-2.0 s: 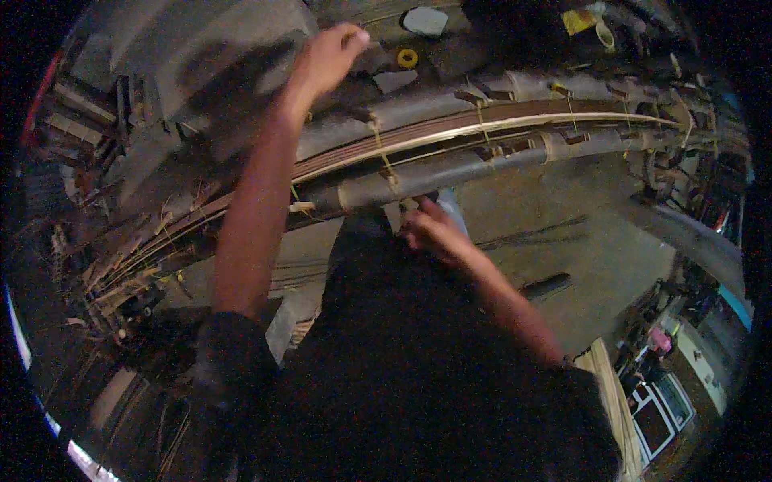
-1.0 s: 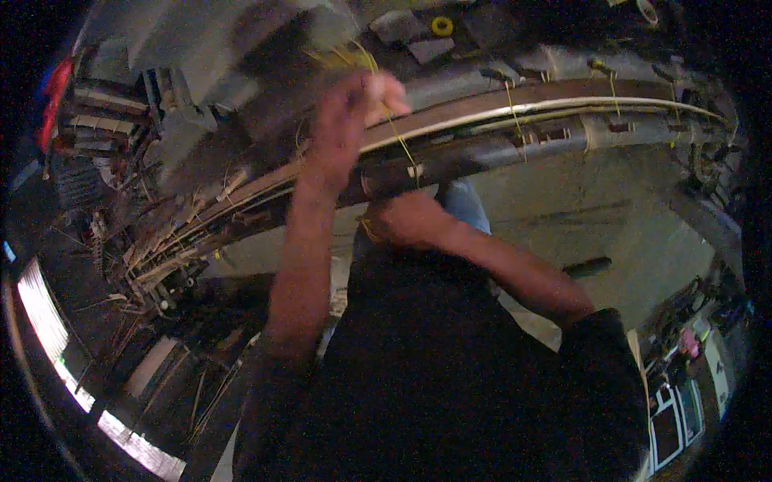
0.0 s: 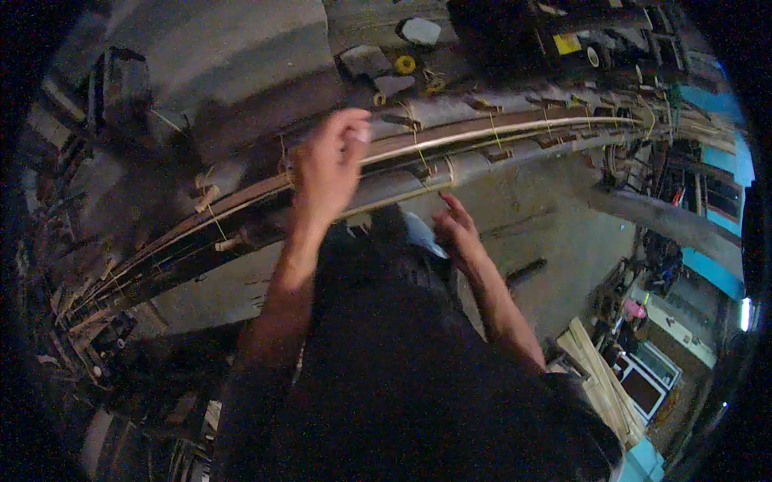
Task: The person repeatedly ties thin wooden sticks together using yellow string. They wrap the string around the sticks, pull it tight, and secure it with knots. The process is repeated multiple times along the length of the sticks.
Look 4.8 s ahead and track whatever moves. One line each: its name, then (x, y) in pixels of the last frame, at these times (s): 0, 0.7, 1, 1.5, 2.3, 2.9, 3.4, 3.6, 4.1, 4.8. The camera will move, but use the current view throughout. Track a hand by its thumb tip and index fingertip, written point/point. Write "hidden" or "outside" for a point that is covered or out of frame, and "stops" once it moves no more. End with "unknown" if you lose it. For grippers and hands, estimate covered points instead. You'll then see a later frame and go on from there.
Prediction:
yellow string bundle: hidden (373, 18) (399, 85) hidden hidden hidden hidden hidden hidden hidden
yellow string bundle: hidden hidden hidden hidden (225, 140) (294, 99) hidden hidden hidden hidden
yellow string bundle: hidden hidden hidden hidden (321, 346) (387, 211) hidden hidden hidden hidden
yellow string bundle: hidden hidden hidden hidden hidden hidden hidden hidden (184, 153) (146, 110)
left hand: (365, 130)/(363, 116) (401, 146)/(391, 146) (417, 107)/(415, 123) (313, 71)/(308, 70) (284, 184)/(283, 186) (282, 109)/(277, 104) (184, 106)/(186, 105) (211, 199)/(214, 187) (223, 207)/(219, 207) (185, 129)/(190, 131)
right hand: (443, 216)/(435, 204) (390, 97)/(393, 106) (402, 232)/(396, 226) (379, 259)/(368, 248) (292, 244)/(294, 234) (393, 157)/(382, 148) (278, 278)/(277, 263) (223, 262)/(225, 261) (192, 156)/(204, 156) (250, 309)/(242, 293)

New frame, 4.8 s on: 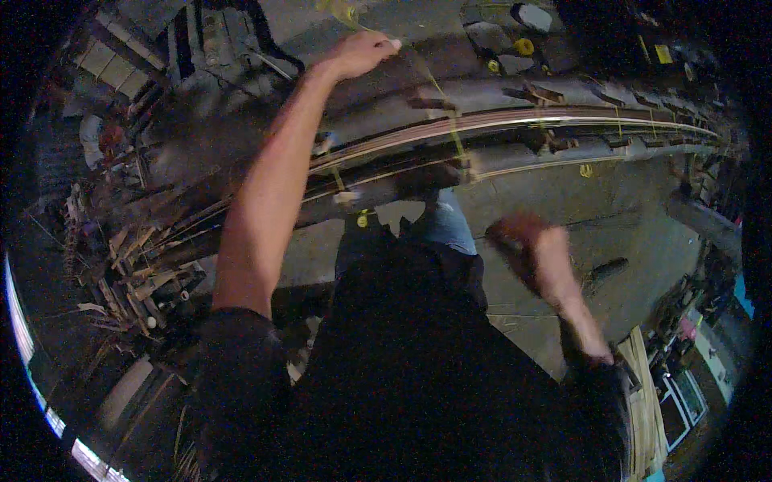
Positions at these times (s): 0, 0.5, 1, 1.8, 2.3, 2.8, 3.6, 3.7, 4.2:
yellow string bundle: (363, 218) (301, 140) (245, 69) hidden hidden hidden hidden hidden hidden
yellow string bundle: hidden hidden (258, 138) (242, 146) (233, 151) (249, 270) hidden hidden hidden
yellow string bundle: hidden hidden hidden hidden hidden hidden hidden (159, 167) (158, 204)
left hand: (398, 44)/(391, 50) (333, 154)/(329, 138) (337, 160)/(336, 154) (245, 165)/(248, 154) (263, 180)/(264, 173) (235, 125)/(242, 142) (202, 213)/(202, 204) (202, 206)/(205, 202) (169, 220)/(182, 219)
right hand: (480, 244)/(473, 226) (267, 184)/(256, 170) (328, 234)/(333, 229) (269, 256)/(275, 234) (220, 128)/(240, 131) (264, 217)/(249, 206) (124, 243)/(122, 238) (147, 186)/(154, 180) (202, 282)/(196, 276)

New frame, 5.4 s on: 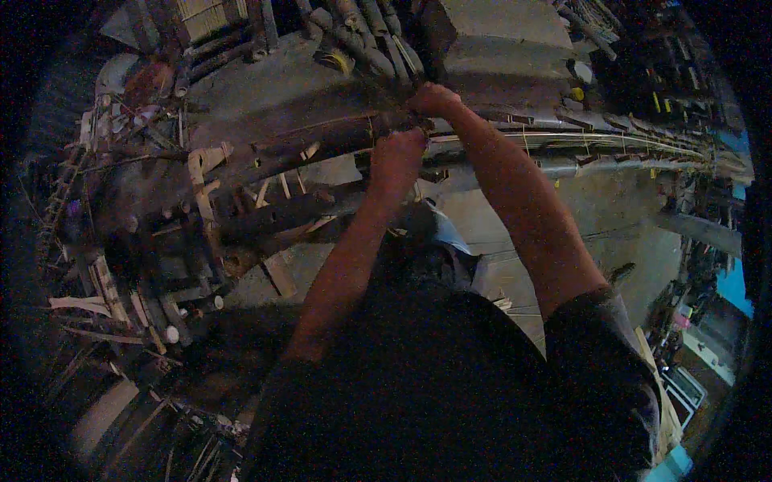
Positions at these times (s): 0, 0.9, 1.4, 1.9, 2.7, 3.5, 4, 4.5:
thin wooden stick: hidden hidden hidden hidden hidden (495, 260) (495, 260) (516, 242)
yellow string bundle: hidden hidden hidden (278, 18) (303, 44) hidden hidden hidden
left hand: (429, 144)/(419, 144) (432, 68)/(420, 69) (379, 158)/(379, 151) (383, 154)/(378, 151) (371, 81)/(364, 92) (539, 212)/(546, 189) (610, 212)/(610, 205) (605, 157)/(617, 150)
right hand: (406, 92)/(415, 88) (470, 144)/(461, 133) (381, 241)/(380, 231) (378, 108)/(395, 111) (349, 260)/(353, 254) (506, 397)/(508, 382) (482, 273)/(481, 274) (506, 250)/(503, 252)

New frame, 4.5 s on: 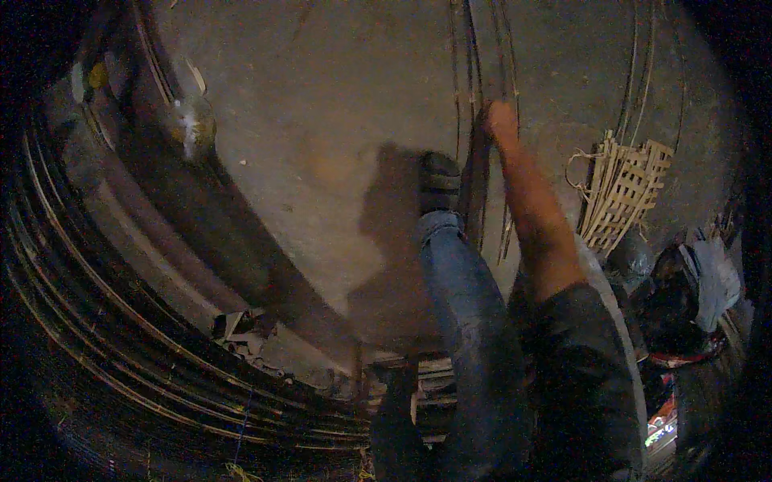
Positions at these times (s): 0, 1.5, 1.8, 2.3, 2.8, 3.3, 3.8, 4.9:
right hand: (496, 117)/(500, 119) (481, 431)/(490, 415) (475, 431)/(487, 411) (552, 188)/(567, 157) unknown

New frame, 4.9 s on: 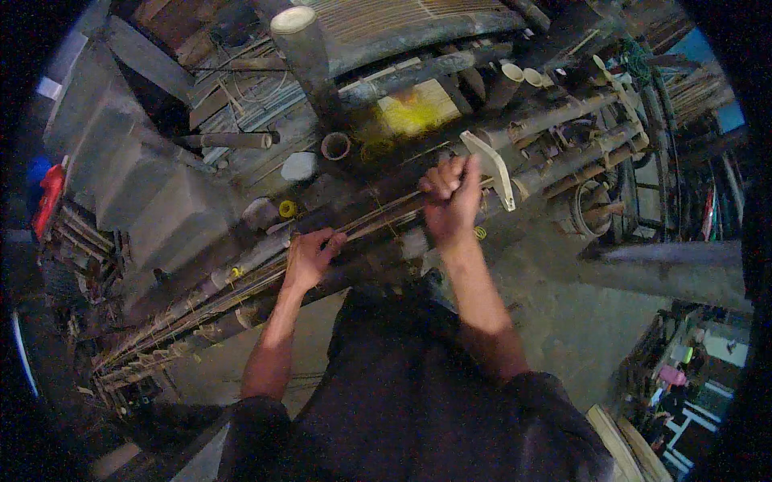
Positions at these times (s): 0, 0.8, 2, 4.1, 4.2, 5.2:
thin wooden stick: (380, 213) (382, 214) (349, 249) stops
large yellow string bundle: hidden hidden hidden (478, 178) (477, 237) hidden
left hand: (343, 234)/(335, 241) (379, 229)/(373, 221) (369, 163)/(365, 162) (438, 120)/(438, 117) (439, 120)/(439, 117) (274, 203)/(274, 190)
right hand: (462, 159)/(442, 178) (399, 285)/(398, 272) (411, 297)/(398, 283) (517, 216)/(506, 217) (510, 244)/(500, 241) (338, 323)/(335, 314)

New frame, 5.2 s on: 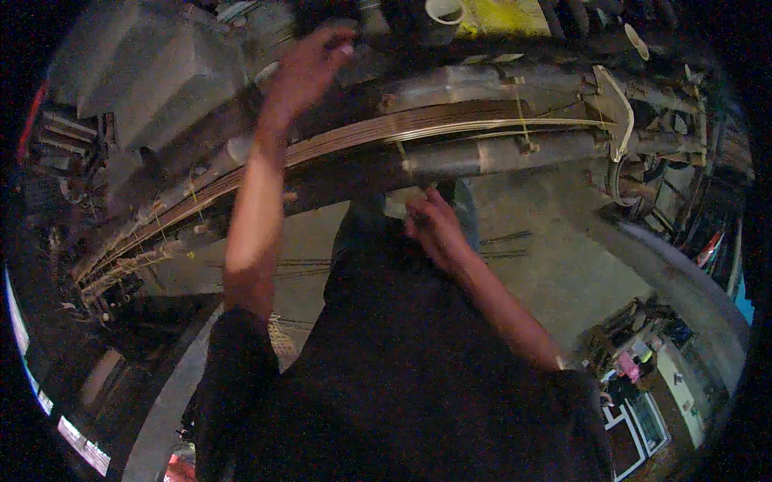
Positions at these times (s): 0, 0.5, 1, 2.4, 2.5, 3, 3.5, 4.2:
yellow string bundle: hidden (293, 33) (338, 60) hidden hidden hidden hidden hidden
yellow string bundle: hidden hidden hidden (197, 148) (211, 150) (314, 70) hidden hidden
left hand: (355, 52)/(352, 37) (393, 131)/(386, 134) (376, 69)/(383, 71) (289, 171)/(289, 162) (287, 174)/(284, 162) (295, 75)/(290, 77) (169, 163)/(175, 152) (219, 198)/(219, 191)
right hand: (413, 228)/(405, 214) (322, 32)/(325, 19) (365, 224)/(356, 214) (234, 129)/(242, 110) (228, 166)/(226, 147) (306, 244)/(301, 238) (243, 253)/(252, 243) (123, 160)/(149, 139)

